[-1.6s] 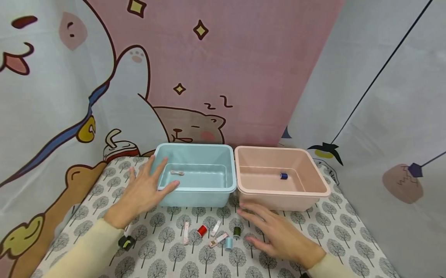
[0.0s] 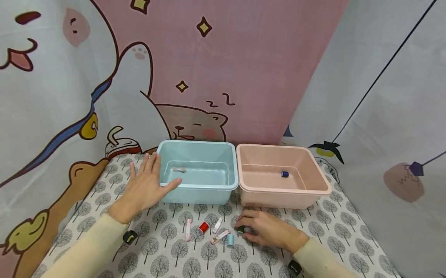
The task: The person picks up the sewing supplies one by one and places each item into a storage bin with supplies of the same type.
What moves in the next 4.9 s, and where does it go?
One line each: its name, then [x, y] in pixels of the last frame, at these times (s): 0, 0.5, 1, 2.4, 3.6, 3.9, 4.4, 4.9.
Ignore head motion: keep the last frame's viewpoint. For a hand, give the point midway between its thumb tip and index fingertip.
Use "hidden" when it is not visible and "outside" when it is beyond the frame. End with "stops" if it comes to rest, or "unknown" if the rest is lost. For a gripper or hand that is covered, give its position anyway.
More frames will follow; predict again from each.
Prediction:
dark green thread spool: [240, 230] [241, 229] [242, 227] [251, 211] [261, 179] [264, 171] [266, 160] [266, 155]
right hand: [243, 233] [244, 231] [244, 229] [253, 214] [263, 183] [266, 174] [268, 163] [268, 157]

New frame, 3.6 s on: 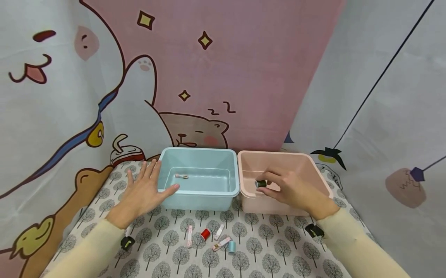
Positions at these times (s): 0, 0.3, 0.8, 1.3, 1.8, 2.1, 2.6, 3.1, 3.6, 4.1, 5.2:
dark green thread spool: [261, 184] [264, 176] [266, 165] [267, 160] [270, 158] [271, 159] [264, 184] stops
right hand: [263, 188] [266, 179] [268, 168] [268, 163] [271, 162] [273, 162] [276, 162] [276, 163] [274, 166] [271, 172] [256, 198]

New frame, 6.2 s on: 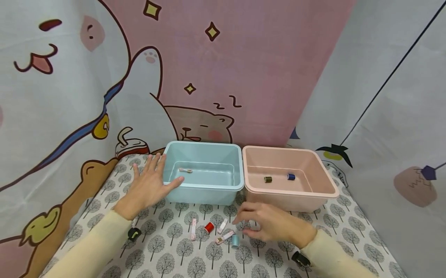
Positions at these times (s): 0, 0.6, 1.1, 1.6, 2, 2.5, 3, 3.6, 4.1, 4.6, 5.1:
light blue thread spool: [235, 241] [235, 241] [236, 240] [237, 241] [239, 241] [241, 236] [245, 227] [249, 215] [252, 201] [261, 181] [264, 168]
right hand: [244, 230] [241, 244] [239, 246] [240, 247] [241, 248] [243, 242] [247, 233] [250, 221] [254, 206] [264, 187] [267, 172]

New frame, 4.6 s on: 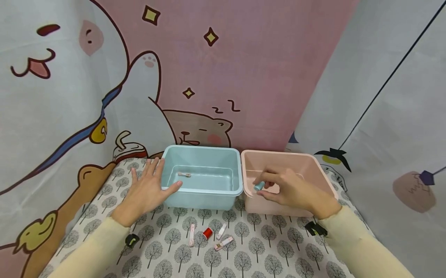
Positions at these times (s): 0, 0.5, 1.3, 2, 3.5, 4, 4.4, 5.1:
light blue thread spool: [259, 186] [263, 172] [264, 159] [264, 156] [254, 179] stops
right hand: [263, 192] [266, 177] [265, 162] [265, 160] [265, 161] [265, 165] [263, 172] [261, 183]

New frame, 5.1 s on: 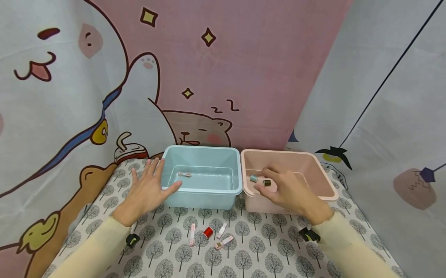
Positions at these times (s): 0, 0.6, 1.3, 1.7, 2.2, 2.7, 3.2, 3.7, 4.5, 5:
right hand: [261, 182] [256, 193] [249, 212] [243, 222] [238, 231] [235, 238] [231, 243] [228, 246] stops

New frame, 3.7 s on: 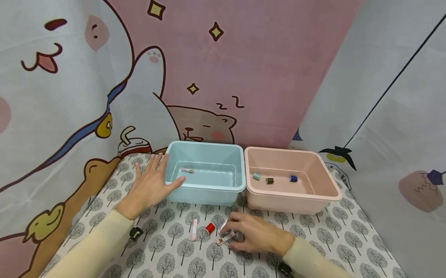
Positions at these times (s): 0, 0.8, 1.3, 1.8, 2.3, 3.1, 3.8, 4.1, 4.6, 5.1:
pink clip with brown decoration: [225, 239] [224, 240] [223, 240] [224, 234] [223, 223] [221, 210] [218, 185] [216, 176] [214, 168] [211, 162]
right hand: [230, 242] [229, 242] [229, 243] [230, 238] [230, 227] [229, 214] [226, 190] [223, 180] [220, 171] [217, 164]

